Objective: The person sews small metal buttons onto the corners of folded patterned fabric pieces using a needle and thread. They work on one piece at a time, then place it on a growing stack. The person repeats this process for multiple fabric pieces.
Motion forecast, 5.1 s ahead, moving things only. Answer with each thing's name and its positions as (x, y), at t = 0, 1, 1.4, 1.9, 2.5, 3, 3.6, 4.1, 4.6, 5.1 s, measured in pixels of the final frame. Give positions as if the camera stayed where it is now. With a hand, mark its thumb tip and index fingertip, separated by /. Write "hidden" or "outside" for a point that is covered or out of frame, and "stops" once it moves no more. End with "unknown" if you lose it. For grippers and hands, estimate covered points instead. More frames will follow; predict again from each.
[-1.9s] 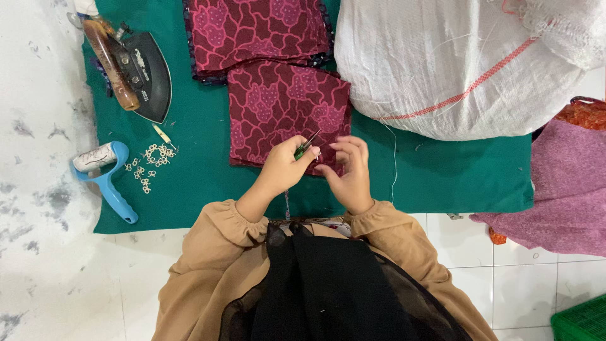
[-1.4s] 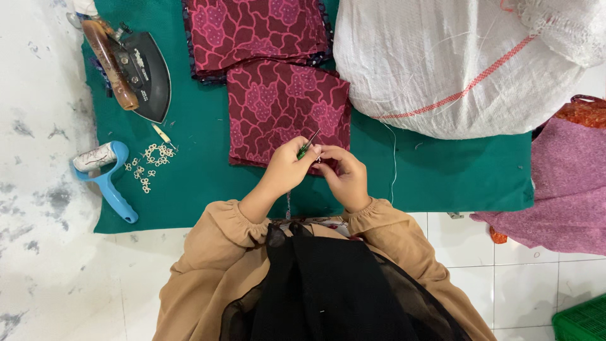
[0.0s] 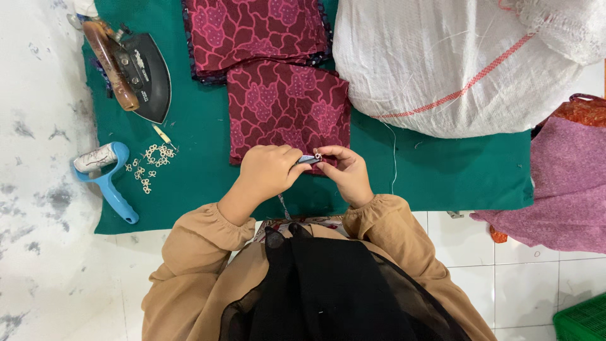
small metal button: (318, 156) (316, 160) (316, 161) (317, 161) (313, 164) (311, 165) (311, 166) (315, 164) (316, 168) hidden
left hand: (309, 167)/(297, 161) (308, 168)/(301, 167) (308, 170)/(297, 169) (308, 171)/(291, 169) (304, 175)/(290, 167) (303, 178)/(290, 166) (301, 175)/(291, 165) (310, 161)/(311, 161) (305, 172)/(295, 162) (305, 177)/(287, 170)
right hand: (320, 165)/(319, 151) (319, 164)/(316, 155) (319, 165)/(315, 156) (319, 165)/(316, 155) (317, 168)/(313, 158) (316, 169)/(313, 157) (316, 171)/(314, 159) (315, 168)/(318, 157) (320, 168)/(321, 163) (320, 167)/(320, 164)

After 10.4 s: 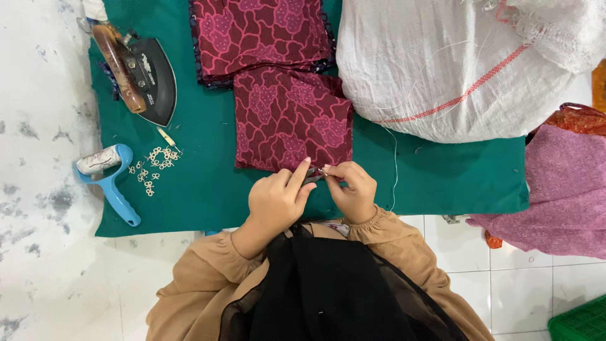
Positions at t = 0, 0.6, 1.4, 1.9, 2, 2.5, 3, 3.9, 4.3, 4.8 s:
green-handled thread snips: (311, 175) (310, 175) (308, 175) (308, 175) (307, 175) (309, 176) (299, 173) (293, 164) (294, 160) (295, 155)
left hand: (314, 185)/(308, 160) (310, 182)/(309, 165) (308, 180)/(307, 165) (307, 181)/(305, 166) (307, 181)/(306, 166) (307, 182)/(304, 168) (306, 183)/(300, 160) (308, 161)/(310, 161) (310, 163)/(312, 159) (312, 156)/(313, 156)

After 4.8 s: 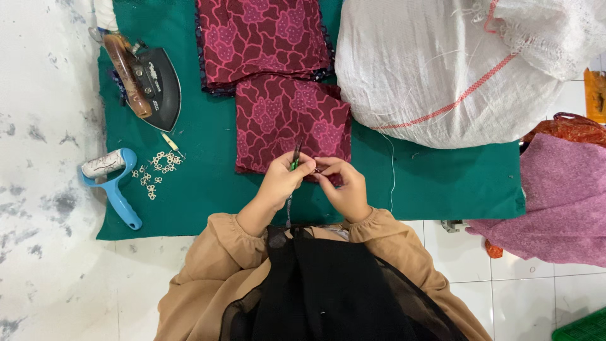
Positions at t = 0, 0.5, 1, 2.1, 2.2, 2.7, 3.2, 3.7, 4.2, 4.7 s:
green-handled thread snips: (295, 161) (298, 163) (307, 173) (310, 182) (297, 186) (292, 171) (294, 168) (303, 166) (312, 189) (314, 188)
small metal button: (317, 171) (319, 172) (322, 168) (318, 175) (319, 174) (321, 174) (324, 174) (326, 174) (326, 182) (326, 182)
left hand: (311, 163)/(312, 163) (313, 162)/(311, 167) (312, 179)/(297, 176) (317, 189)/(311, 183) (309, 182)/(309, 184) (306, 171)/(305, 175) (310, 169)/(306, 173) (305, 170)/(304, 169) (308, 189)/(309, 206) (312, 194)/(303, 198)
right hand: (317, 175)/(323, 172) (322, 175)/(323, 170) (325, 173)/(331, 169) (323, 178)/(336, 179) (323, 177)/(336, 179) (315, 180)/(322, 175) (313, 181)/(322, 172) (330, 175)/(330, 171) (332, 181)/(333, 183) (330, 186)/(327, 186)

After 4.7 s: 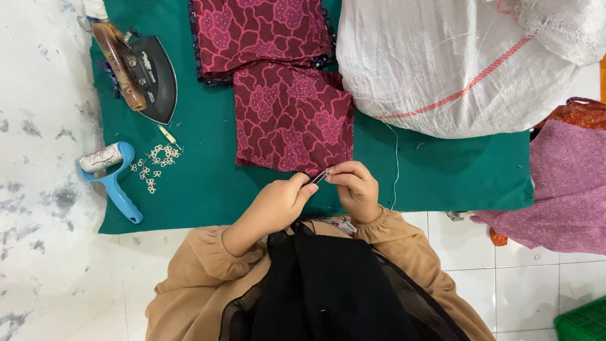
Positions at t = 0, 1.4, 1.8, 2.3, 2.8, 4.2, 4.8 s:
green-handled thread snips: (315, 179) (315, 174) hidden hidden hidden (317, 182) (304, 173)
left hand: (314, 186)/(304, 190) (306, 177)/(300, 170) (301, 174)/(298, 171) (302, 174)/(300, 169) (301, 174)/(299, 171) (317, 182)/(319, 173) (318, 174)/(321, 175)

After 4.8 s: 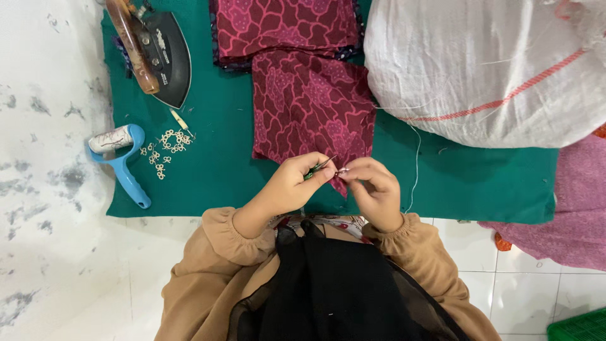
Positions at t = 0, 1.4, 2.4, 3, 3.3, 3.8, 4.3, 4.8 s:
green-handled thread snips: (317, 169) (323, 174) (321, 179) (304, 172) (319, 177) (316, 171) stops
left hand: (332, 171)/(335, 172) (331, 184)/(308, 180) (329, 190)/(314, 176) (321, 181)/(321, 162) (326, 177)/(325, 165) (320, 176)/(324, 165) (325, 184)/(305, 172) (328, 180)/(306, 176)
right hand: (347, 181)/(346, 176) (351, 171)/(348, 168) (345, 173)/(340, 169) (343, 171)/(344, 164) (345, 171)/(343, 165) (340, 169)/(338, 165) (348, 169)/(348, 168) (345, 169)/(344, 167)

